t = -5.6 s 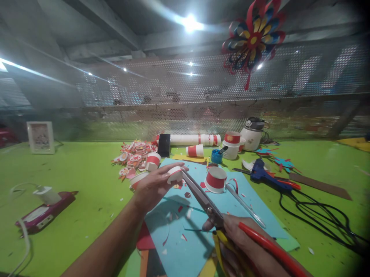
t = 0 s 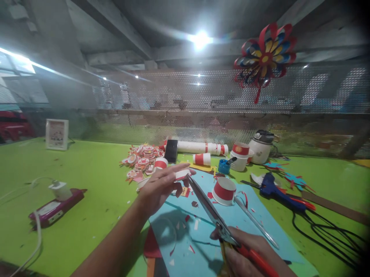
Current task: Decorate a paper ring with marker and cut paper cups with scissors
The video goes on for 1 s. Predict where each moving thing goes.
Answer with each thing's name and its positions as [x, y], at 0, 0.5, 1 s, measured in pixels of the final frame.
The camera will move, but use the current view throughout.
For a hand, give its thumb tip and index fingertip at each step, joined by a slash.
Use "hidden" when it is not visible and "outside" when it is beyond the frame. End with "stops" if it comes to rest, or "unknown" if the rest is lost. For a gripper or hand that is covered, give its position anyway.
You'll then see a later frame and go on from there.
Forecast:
small white and red paper cup base: [182, 175] [181, 184] [181, 189]
left hand: [176, 175]/[189, 166] [176, 170]/[188, 183] [180, 176]/[184, 187]

